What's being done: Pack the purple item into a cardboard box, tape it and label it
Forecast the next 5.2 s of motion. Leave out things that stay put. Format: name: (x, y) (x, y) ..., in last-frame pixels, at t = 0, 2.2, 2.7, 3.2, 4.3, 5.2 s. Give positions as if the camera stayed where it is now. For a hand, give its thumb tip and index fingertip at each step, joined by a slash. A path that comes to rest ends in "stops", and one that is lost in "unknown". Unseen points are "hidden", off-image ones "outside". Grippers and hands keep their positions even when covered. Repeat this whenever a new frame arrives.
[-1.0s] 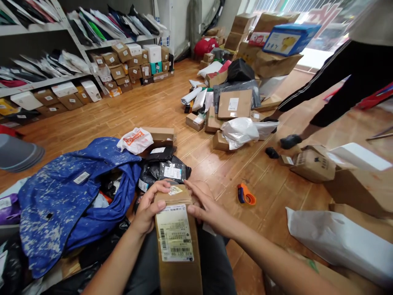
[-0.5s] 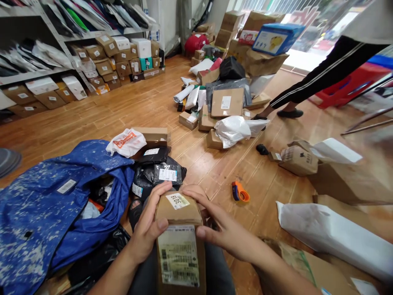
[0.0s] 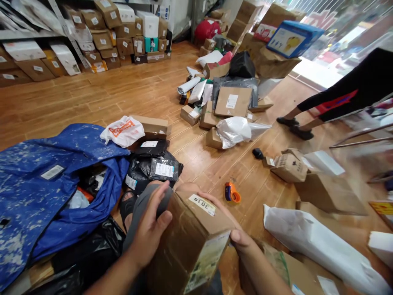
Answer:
long brown cardboard box: (187, 244) (195, 294) outside outside stops
white shipping label with blue corner: hidden (216, 247) (240, 229) (216, 255) (188, 258) outside
right hand: (235, 235)/(198, 193) (198, 223)/(183, 195) (248, 190)/(229, 184) (243, 220)/(215, 215) (197, 277)/(194, 286) (196, 290)/(190, 280)

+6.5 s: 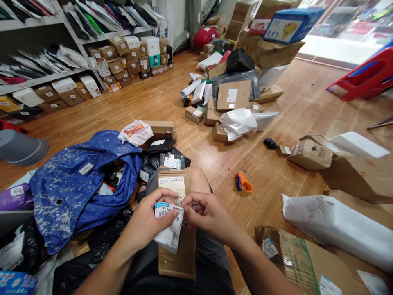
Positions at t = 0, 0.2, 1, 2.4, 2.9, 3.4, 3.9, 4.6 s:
white shipping label with blue corner: (169, 227) (169, 231) (173, 284) (179, 216) (169, 244) (171, 209) stops
white label backing paper: hidden hidden hidden (211, 224) (204, 237) (203, 204) (203, 202) (202, 201)
left hand: (181, 210)/(176, 198) (181, 215)/(176, 202) (173, 265)/(188, 261) (153, 223)/(153, 226) (169, 216)/(168, 217) (167, 187)/(167, 190) (170, 186)/(168, 192) (171, 186)/(168, 190)
right hand: (179, 212)/(182, 213) (179, 220)/(183, 220) (180, 263)/(182, 261) (192, 201)/(194, 205) (178, 212)/(176, 213) (188, 195)/(185, 186) stops

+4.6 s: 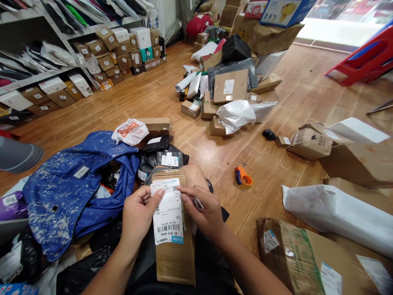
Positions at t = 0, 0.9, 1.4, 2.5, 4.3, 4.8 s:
long brown cardboard box: (174, 228) (174, 228) (174, 228) (174, 228) (174, 219) (100, 245)
white shipping label with blue corner: (167, 213) (169, 213) (170, 209) (170, 207) (173, 204) (60, 238)
white label backing paper: (198, 204) (197, 201) (194, 199) (195, 200) hidden (174, 256)
left hand: (164, 189)/(163, 193) (165, 190)/(163, 194) (162, 190)/(164, 194) (161, 188)/(152, 198) (167, 249)/(142, 199) (59, 258)/(94, 238)
right hand: (183, 196)/(176, 189) (184, 194)/(175, 184) stops

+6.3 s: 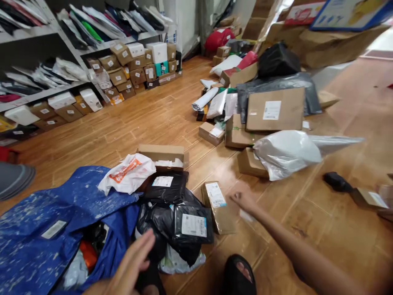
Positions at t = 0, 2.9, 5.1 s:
white plastic bag with orange print: (127, 173) outside hidden
right hand: (222, 192)/(229, 199) outside outside

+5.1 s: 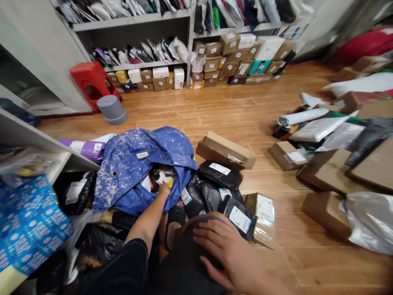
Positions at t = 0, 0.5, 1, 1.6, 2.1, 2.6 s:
gray plastic mailer parcel: hidden hidden (164, 176) (143, 187) (231, 259) outside
right hand: (204, 258)/(194, 243) (188, 243)/(179, 234) (188, 246)/(178, 233) (196, 238)/(188, 229) outside/(256, 266) outside

